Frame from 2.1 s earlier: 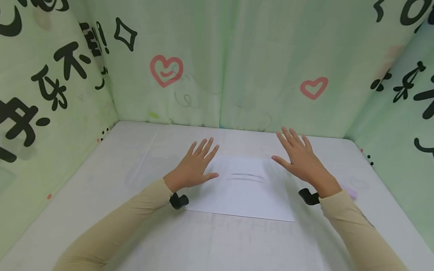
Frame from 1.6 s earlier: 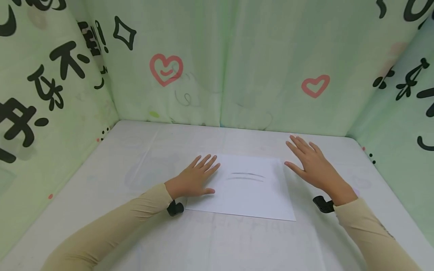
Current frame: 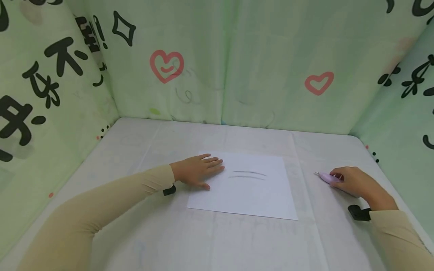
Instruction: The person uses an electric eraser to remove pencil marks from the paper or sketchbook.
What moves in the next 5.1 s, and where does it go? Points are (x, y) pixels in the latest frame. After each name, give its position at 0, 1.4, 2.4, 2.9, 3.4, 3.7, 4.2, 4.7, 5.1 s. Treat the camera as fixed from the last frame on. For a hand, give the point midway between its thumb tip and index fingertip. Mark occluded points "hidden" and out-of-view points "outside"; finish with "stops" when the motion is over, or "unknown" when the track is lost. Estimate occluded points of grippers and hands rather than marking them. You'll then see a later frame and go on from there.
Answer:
purple electric eraser: (331, 179) (317, 163) (296, 160) (291, 162) (288, 167) (289, 166) (288, 163) (285, 163) (284, 163)
right hand: (334, 181) (321, 166) (301, 163) (295, 164) (295, 170) (294, 170) (294, 168) (291, 165) (290, 164)

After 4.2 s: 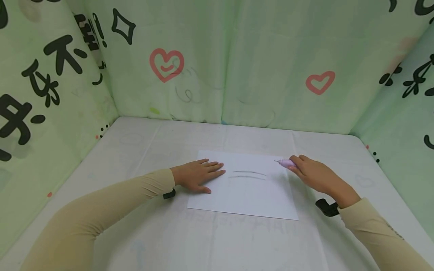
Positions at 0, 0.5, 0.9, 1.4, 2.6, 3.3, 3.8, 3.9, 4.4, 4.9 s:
purple electric eraser: (288, 163) (285, 162) (284, 163) (280, 169) stops

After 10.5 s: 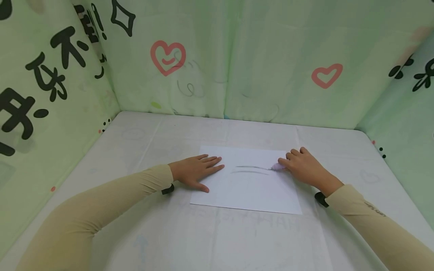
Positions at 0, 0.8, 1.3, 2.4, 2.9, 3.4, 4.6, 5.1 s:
purple electric eraser: (279, 166) (279, 166) (278, 154) (285, 168) (283, 162) (282, 164) (282, 168) (282, 168)
white paper sheet with pencil lines: (245, 178) (242, 168) (242, 168) hidden (247, 177) stops
right hand: (288, 166) (289, 165) (284, 157) (291, 172) (291, 165) (291, 166) stops

